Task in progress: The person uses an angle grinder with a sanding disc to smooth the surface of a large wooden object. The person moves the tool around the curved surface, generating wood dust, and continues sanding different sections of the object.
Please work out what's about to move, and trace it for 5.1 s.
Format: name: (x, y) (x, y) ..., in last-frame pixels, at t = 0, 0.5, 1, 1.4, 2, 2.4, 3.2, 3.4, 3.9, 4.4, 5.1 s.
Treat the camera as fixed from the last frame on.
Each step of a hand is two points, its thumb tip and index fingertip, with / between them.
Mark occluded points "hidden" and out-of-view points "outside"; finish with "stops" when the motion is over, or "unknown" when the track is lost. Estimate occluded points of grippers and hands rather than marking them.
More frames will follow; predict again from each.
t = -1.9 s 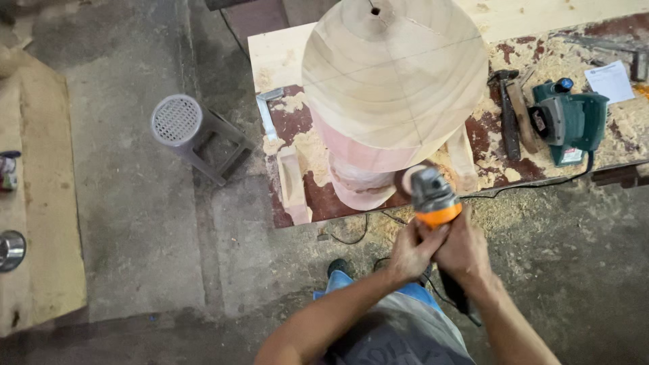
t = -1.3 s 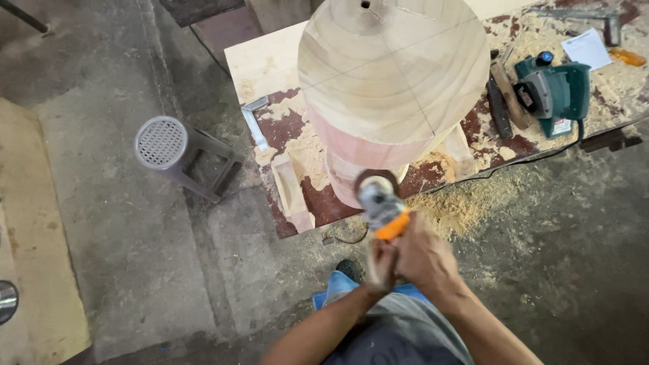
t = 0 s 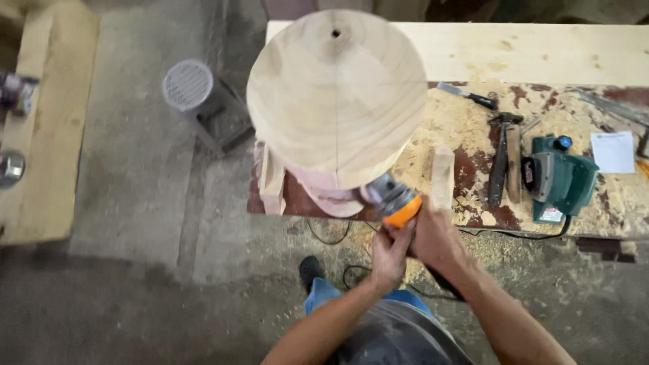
orange and black angle grinder: (404, 211) (371, 210) (385, 188) (398, 156) (381, 180) (401, 161) (408, 180) (380, 213) (418, 165) (369, 215) (417, 180)
left hand: (412, 222)/(413, 230) (380, 220)/(389, 222) (396, 196)/(400, 209) (410, 163)/(413, 181) (394, 186)/(409, 190) (415, 173)/(428, 189) (422, 192)/(425, 200) (393, 221)/(394, 221) (429, 180)/(426, 196) (378, 227)/(380, 219) (425, 193)/(427, 203)
right hand: (395, 225)/(412, 212) (365, 225)/(383, 207) (388, 206)/(406, 175) (394, 178)/(416, 150) (378, 198)/(395, 170) (395, 179)/(418, 160) (410, 193)/(423, 172) (383, 227)/(396, 204) (406, 180)/(429, 166) (382, 225)/(386, 207) (411, 193)/(425, 181)

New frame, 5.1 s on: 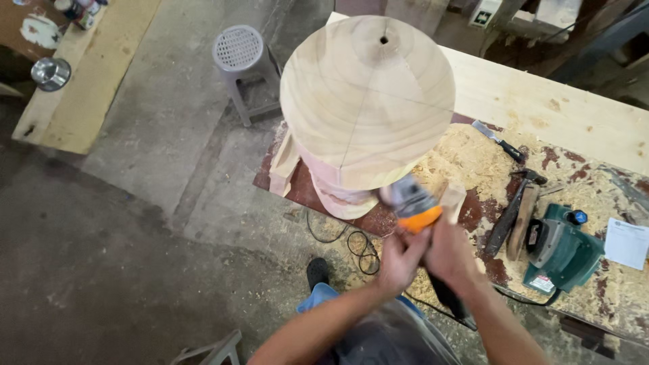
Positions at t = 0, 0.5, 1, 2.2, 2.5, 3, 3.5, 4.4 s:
orange and black angle grinder: (421, 217) (392, 220) (413, 197) (422, 228) (357, 248) (411, 246) (386, 258) (422, 234)
left hand: (425, 232)/(424, 243) (399, 237)/(404, 239) (422, 207)/(429, 220) (425, 243)/(421, 249) (359, 262)/(362, 256) (415, 261)/(408, 256) (388, 276)/(388, 263) (423, 250)/(420, 243)
right hand: (411, 228)/(429, 220) (393, 237)/(411, 218) (401, 209)/(428, 200) (410, 235)/(435, 232) (352, 258)/(374, 247) (396, 248)/(421, 242) (377, 263)/(400, 253) (405, 237)/(434, 233)

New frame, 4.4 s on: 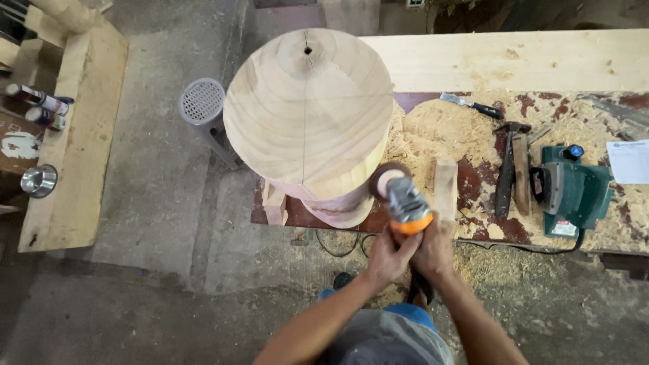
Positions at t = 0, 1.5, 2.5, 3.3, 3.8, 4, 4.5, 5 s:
orange and black angle grinder: (412, 223) (347, 249) (362, 231) (406, 171) (378, 210) (379, 199) (395, 183) (367, 222)
left hand: (415, 239)/(412, 233) (353, 268)/(359, 257) (369, 249)/(374, 247) (417, 183)/(425, 194) (392, 215)/(398, 218) (392, 204)/(397, 203) (409, 185)/(419, 201) (381, 226)/(391, 230)
right hand: (397, 231)/(424, 218) (352, 260)/(364, 243) (372, 249)/(379, 218) (397, 189)/(417, 168) (390, 224)/(387, 185) (388, 222)/(392, 181) (392, 201)/(409, 174) (379, 237)/(384, 206)

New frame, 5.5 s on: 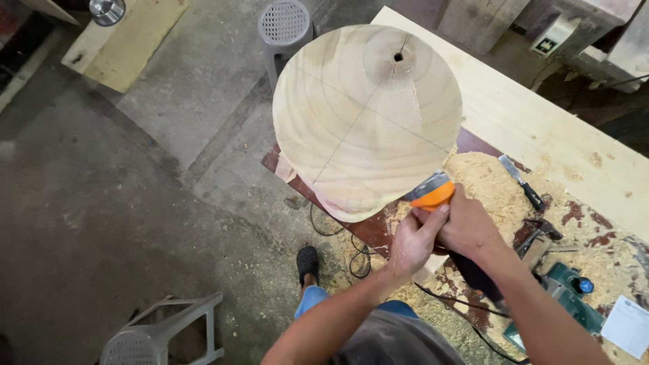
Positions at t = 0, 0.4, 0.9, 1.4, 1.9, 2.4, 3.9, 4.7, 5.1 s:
orange and black angle grinder: (434, 196) (381, 246) (423, 214) (378, 232) (381, 245) (416, 222) (385, 249) (457, 263) (467, 284)
large carved wooden piece with conical top: (364, 125) (364, 125) (364, 125) (364, 125) (364, 125) (364, 125) (364, 125) (294, 113) (335, 112)
left hand: (443, 209)/(437, 219) (387, 261)/(386, 254) (425, 235)/(419, 241) (385, 249)/(389, 247) (388, 259)/(389, 258) (417, 239)/(407, 233) (393, 263)/(390, 257) (335, 165)/(327, 147) (338, 143)/(336, 130)
right hand: (416, 208)/(447, 197) (375, 267)/(396, 240) (404, 225)/(437, 215) (377, 250)/(398, 226) (375, 258)/(402, 238) (398, 233)/(429, 228) (381, 260)/(397, 238) (439, 262)/(442, 257) (451, 276)/(456, 267)

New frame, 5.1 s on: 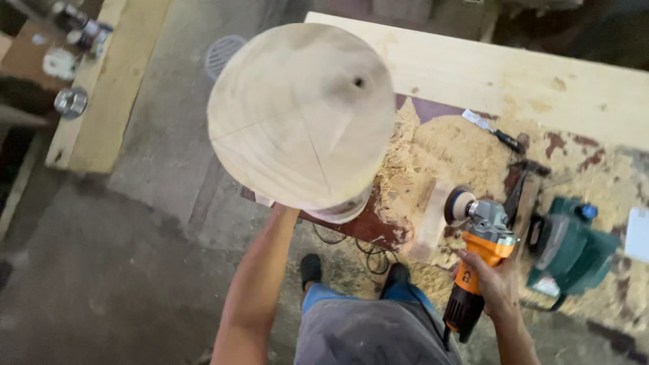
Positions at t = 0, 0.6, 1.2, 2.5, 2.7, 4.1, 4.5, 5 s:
orange and black angle grinder: (483, 253) (413, 289) (323, 257) (341, 268) (370, 265) (322, 254) (373, 256) (332, 247)
large carved wooden piece with conical top: (305, 125) (363, 115) (334, 133) stops
left hand: (318, 153)/(312, 141) (350, 145)/(352, 140) (322, 274)/(315, 286) (335, 284)/(343, 285) (369, 281)/(376, 283) (320, 266)/(321, 284) (370, 274)/(369, 284) (330, 264)/(333, 284)
right hand: (465, 251)/(467, 240) (397, 280)/(409, 276) (311, 261)/(338, 251) (335, 273)/(359, 269) (350, 264)/(387, 265) (322, 264)/(338, 257) (354, 259)/(387, 259) (327, 258)/(360, 248)

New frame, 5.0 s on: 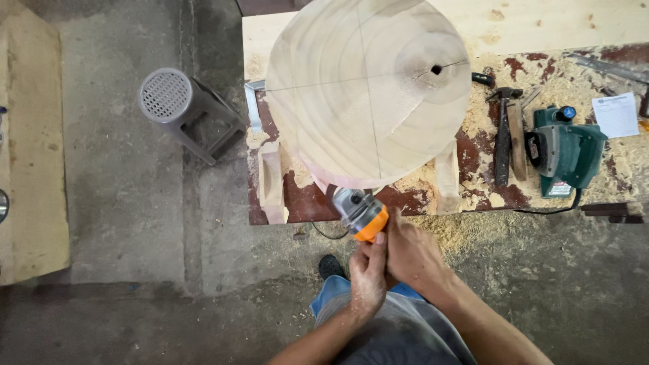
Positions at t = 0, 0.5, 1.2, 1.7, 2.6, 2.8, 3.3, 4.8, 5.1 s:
orange and black angle grinder: (371, 224) (401, 207) (355, 232) (407, 228) (390, 232) (356, 239) (392, 230) (411, 205) (375, 214)
left hand: (377, 239)/(385, 258) (410, 217)/(416, 229) (362, 246)/(370, 261) (409, 244)/(404, 256) (387, 250)/(377, 254) (355, 255)/(350, 270) (393, 247)/(393, 245) (409, 222)/(408, 235) (376, 228)/(384, 233)
right hand: (372, 235)/(395, 215) (387, 221)/(414, 200) (357, 240)/(372, 223) (391, 238)/(422, 228) (367, 237)/(402, 237) (352, 253)/(385, 233) (374, 233)/(402, 229) (406, 212)/(428, 211) (388, 215)/(391, 207)

